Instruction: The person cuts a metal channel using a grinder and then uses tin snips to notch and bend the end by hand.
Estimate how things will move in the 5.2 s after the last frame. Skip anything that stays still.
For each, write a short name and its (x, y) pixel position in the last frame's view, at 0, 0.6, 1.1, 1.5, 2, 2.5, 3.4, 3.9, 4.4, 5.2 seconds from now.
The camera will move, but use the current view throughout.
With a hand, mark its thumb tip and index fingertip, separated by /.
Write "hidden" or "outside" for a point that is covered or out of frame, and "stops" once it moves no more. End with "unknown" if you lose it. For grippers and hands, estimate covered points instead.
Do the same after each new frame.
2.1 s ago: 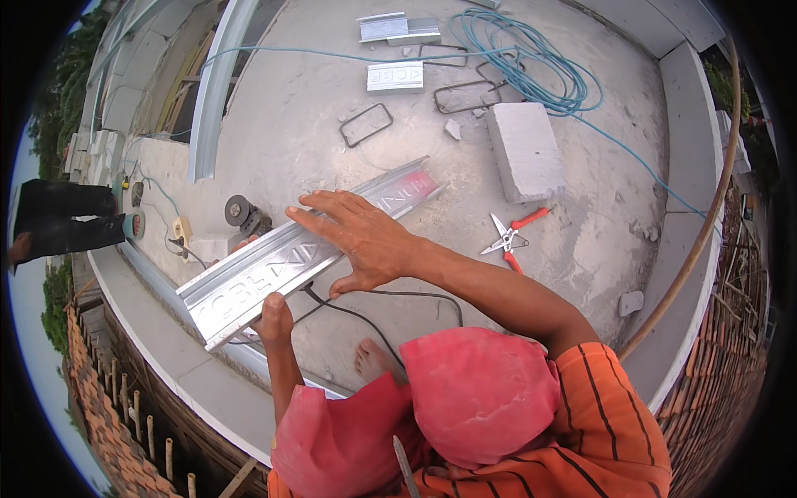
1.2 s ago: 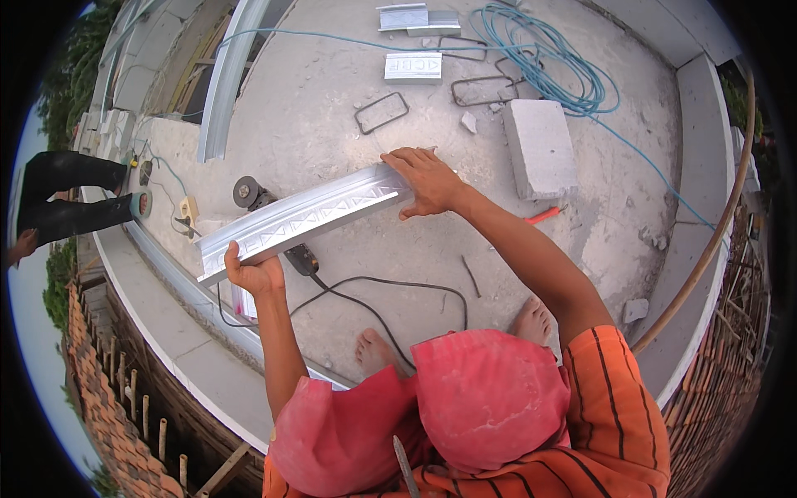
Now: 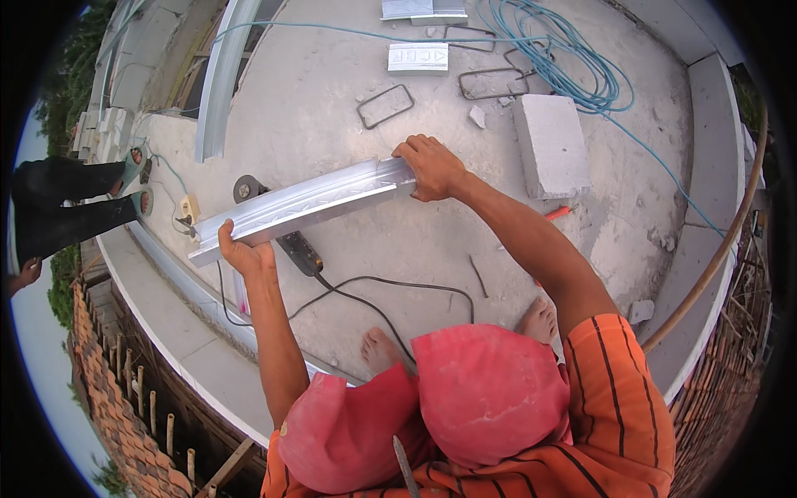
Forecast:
long silver metal channel: (314, 204) (331, 195) (366, 207) (338, 269) (344, 320) (368, 360) (358, 357) (352, 373) (342, 380) (288, 401)
left hand: (231, 219)/(229, 207) (245, 222)/(242, 192) (290, 322)/(286, 260) (277, 369)/(330, 306) (314, 403)/(306, 301) (309, 425)/(322, 339) (289, 391)/(316, 378) (296, 406)/(323, 394) (288, 424)/(318, 397) (276, 463)/(268, 376)
right hand: (419, 186)/(400, 155) (436, 191)/(423, 156) (447, 155)/(429, 136) (395, 172)/(359, 172) (459, 289)/(394, 184) (504, 348)/(471, 288) (479, 326)/(430, 268) (457, 336)/(425, 289) (445, 341)/(394, 292) (357, 307)/(311, 337)

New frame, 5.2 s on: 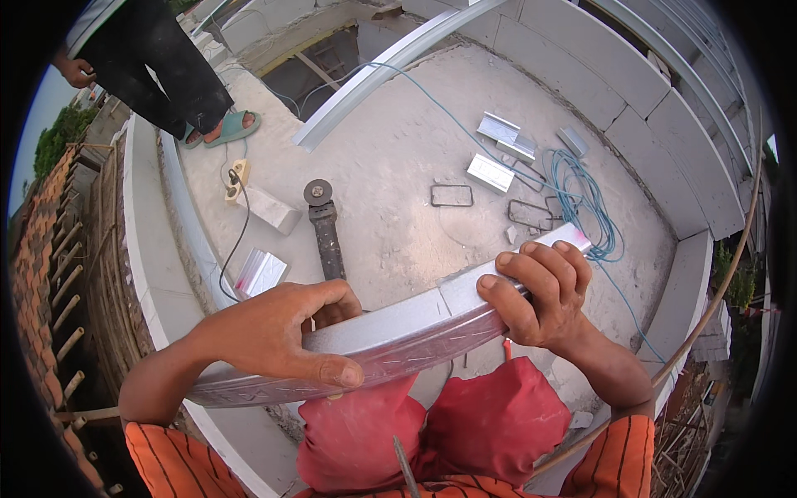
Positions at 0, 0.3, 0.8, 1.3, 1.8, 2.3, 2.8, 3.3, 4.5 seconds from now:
long silver metal channel: (396, 339) (393, 338) (403, 335) (402, 332) (396, 274) (396, 308) (408, 284) (427, 261) (424, 265)
left hand: (365, 390)/(344, 329) (429, 366)/(410, 328) (419, 372)/(416, 328) (412, 364)/(412, 312) (320, 323)/(310, 230) (254, 356)/(263, 275) (270, 315)/(273, 247) (274, 273)/(270, 223) (391, 260)/(427, 235)
right hand: (480, 286)/(477, 281) (482, 288)/(479, 280) (489, 292)/(481, 274) (481, 292)/(473, 272) (494, 298)/(484, 244) (496, 340)/(481, 283) (504, 299)/(497, 249) (518, 255)/(521, 231) (484, 312)/(489, 254)

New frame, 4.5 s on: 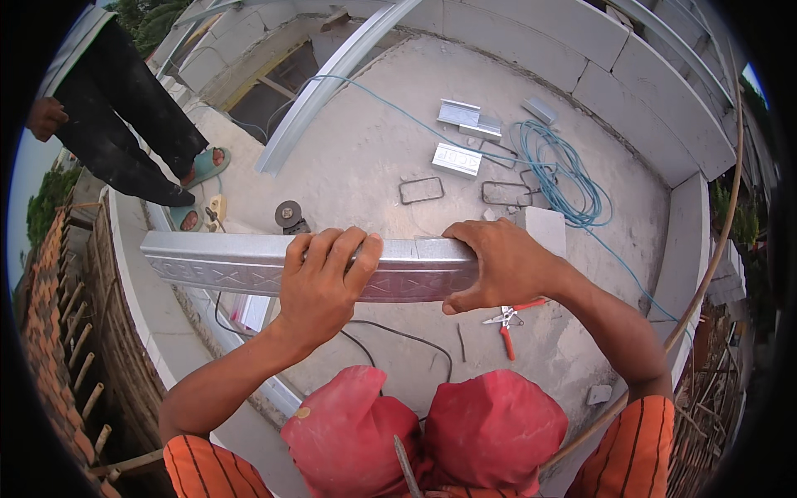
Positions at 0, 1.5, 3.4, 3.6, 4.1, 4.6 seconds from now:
long silver metal channel: (380, 269) (375, 324) (388, 251) (401, 254) stops
left hand: (348, 269)/(373, 240) (355, 374)/(351, 311) (397, 281)/(365, 219) (405, 280)/(377, 227) (405, 274)/(382, 236) (401, 274)/(384, 234)
right hand: (452, 307)/(452, 245) (448, 341)/(423, 272) (424, 235)/(456, 208) (429, 245)/(450, 217) (431, 250)/(443, 228) (430, 248)/(446, 220)

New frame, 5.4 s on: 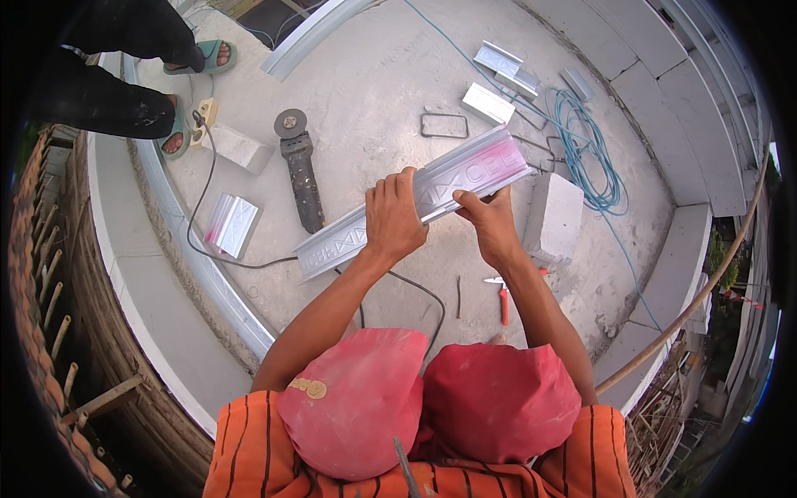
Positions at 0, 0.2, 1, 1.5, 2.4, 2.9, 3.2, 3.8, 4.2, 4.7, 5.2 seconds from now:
long silver metal channel: (421, 200) (434, 207) (499, 231) (503, 226) (504, 231) (504, 236) (506, 233) (507, 237) (506, 239) (504, 257) (497, 258)
left hand: (419, 218)/(411, 169) (426, 231)/(422, 179) (484, 253)/(504, 194) (492, 248)/(510, 191) (501, 213)/(500, 196) (513, 212)/(505, 209) (518, 207)/(502, 209) (523, 211)/(512, 211) (522, 215)/(506, 216) (520, 234)/(506, 231) (510, 234)/(501, 232)
right hand: (463, 196)/(481, 170) (556, 179)/(519, 155) (562, 201)/(563, 196) (564, 208)/(565, 200) (564, 210)/(570, 215) (562, 229)/(564, 219) (552, 241)/(555, 211) (563, 246)/(557, 215) (558, 245)/(561, 222) (551, 275)/(557, 232) (596, 235)/(573, 237)

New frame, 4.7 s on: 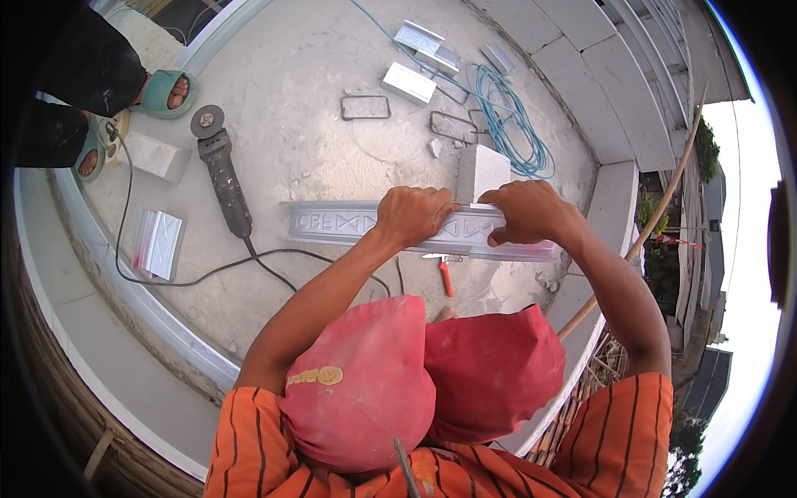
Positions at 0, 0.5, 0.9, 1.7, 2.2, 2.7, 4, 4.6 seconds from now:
long silver metal channel: (442, 232) (436, 233) (442, 258) (465, 156) (418, 214) (434, 230) (435, 155) (422, 141)
left hand: (455, 206)/(440, 206) (445, 208)/(435, 207) (449, 237)/(440, 234) (363, 293)/(367, 283) (257, 243)/(258, 216) (425, 234)/(435, 196) (443, 161)/(435, 111) (412, 157)/(403, 113)
right hand: (493, 243)/(492, 201) (534, 199)/(510, 204) (515, 254)/(502, 241) (529, 217)/(540, 219) (505, 239)/(511, 237) (516, 219)/(506, 211) (511, 128)/(505, 120) (492, 106)/(484, 91)

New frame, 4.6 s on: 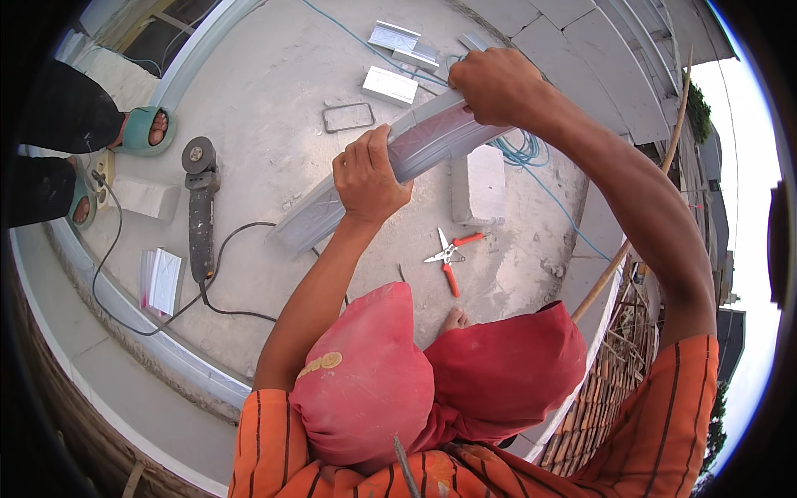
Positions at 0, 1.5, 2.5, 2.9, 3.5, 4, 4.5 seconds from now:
long silver metal channel: (408, 149) (500, 179) (502, 207) (459, 202) (427, 225) (451, 164) (471, 115)
left hand: (401, 164)/(385, 124) (442, 213)/(434, 152) (373, 268)/(361, 229) (268, 195)/(287, 103) (374, 199)/(370, 164) (373, 208)/(370, 171) (440, 205)/(434, 157)
right hand: (477, 104)/(466, 89) (612, 104)/(520, 101) (483, 135)/(465, 133) (573, 170)/(550, 151) (410, 171)/(407, 91) (395, 161)/(392, 155) (450, 204)/(427, 172)

